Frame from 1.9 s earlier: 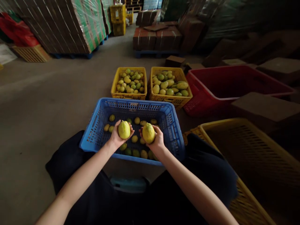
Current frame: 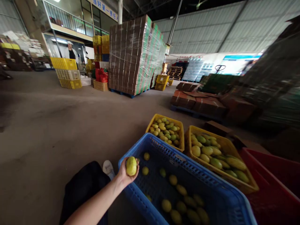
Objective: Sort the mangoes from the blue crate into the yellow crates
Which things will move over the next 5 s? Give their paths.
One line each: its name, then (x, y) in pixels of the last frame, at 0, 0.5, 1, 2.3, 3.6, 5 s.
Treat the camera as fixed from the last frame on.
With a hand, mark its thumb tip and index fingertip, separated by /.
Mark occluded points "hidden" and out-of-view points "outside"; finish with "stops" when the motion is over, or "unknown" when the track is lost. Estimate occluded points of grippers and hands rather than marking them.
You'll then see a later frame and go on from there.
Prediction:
yellow-green mango: (131, 166) (132, 170) (143, 170) (166, 175) (174, 182) (162, 193)
large yellow mango: hidden hidden hidden (198, 199) (203, 195) (221, 205)
left hand: (131, 158)/(134, 158) (132, 162)/(136, 161) (143, 162)/(148, 162) (164, 169)/(171, 167) (174, 169)/(184, 176) (164, 184)/(168, 190)

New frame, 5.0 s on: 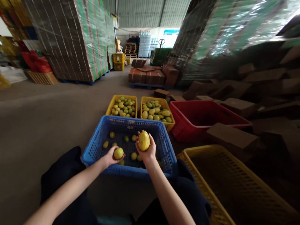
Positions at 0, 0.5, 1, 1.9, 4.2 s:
yellow-green mango: (119, 153) (120, 147) hidden hidden hidden
large yellow mango: (144, 141) (146, 144) (147, 147) (138, 152) hidden
blue plastic crate: (130, 146) (130, 146) (130, 146) (123, 151) (121, 149)
right hand: (147, 134)/(144, 131) (149, 138)/(146, 136) (150, 140)/(146, 139) (140, 146)/(138, 147) (132, 138)/(132, 140)

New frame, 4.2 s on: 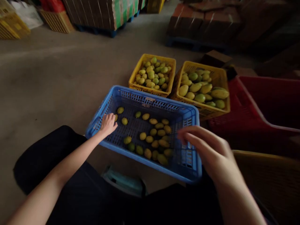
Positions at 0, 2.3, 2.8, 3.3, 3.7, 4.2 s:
round yellow-green mango: hidden (103, 120) (120, 118) (119, 118) (114, 114) (125, 119)
long yellow mango: (164, 143) (164, 143) (164, 143) (162, 140) (160, 135) (155, 127)
left hand: (116, 124)/(116, 118) (102, 111)/(105, 108) (120, 110)/(122, 107) (118, 110)/(120, 107) (111, 106)/(114, 104) (123, 112)/(127, 109)

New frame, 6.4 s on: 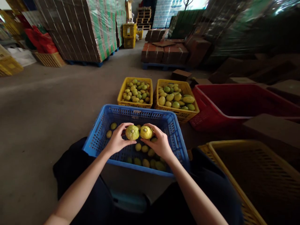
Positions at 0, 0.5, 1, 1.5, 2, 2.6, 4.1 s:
long yellow mango: (146, 132) (144, 136) (144, 136) (149, 131) (148, 130) (145, 131) (147, 138)
left hand: (134, 143)/(131, 126) (128, 125)/(134, 134) (129, 126)/(135, 135) (137, 139)/(130, 124) (131, 130)/(130, 124) (132, 130)/(133, 128) (130, 129)/(136, 130)
right hand: (142, 139)/(143, 125) (144, 134)/(142, 130) (145, 130)/(140, 131) (144, 136)/(152, 124) (147, 135)/(149, 124) (148, 131)/(145, 130) (150, 126)/(144, 135)

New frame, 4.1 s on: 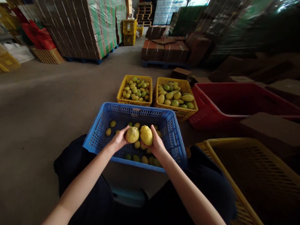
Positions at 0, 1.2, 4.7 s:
round yellow-green mango: (133, 134) (126, 131) hidden
left hand: (129, 126)/(135, 128) (122, 128)/(131, 129) unknown
right hand: (149, 124)/(144, 132) (147, 127)/(140, 129) (145, 155)/(144, 153)

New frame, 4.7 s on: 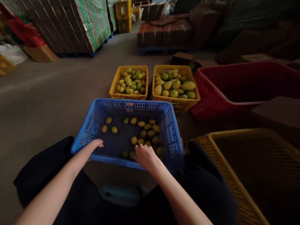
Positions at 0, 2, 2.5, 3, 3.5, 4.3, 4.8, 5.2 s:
pear-shaped yellow mango: (104, 129) (77, 122) (81, 124) (82, 124) (96, 131) (110, 140) (113, 135) (116, 141)
plump yellow-green mango: hidden hidden hidden hidden (110, 131) (122, 146) (125, 142) (129, 143)

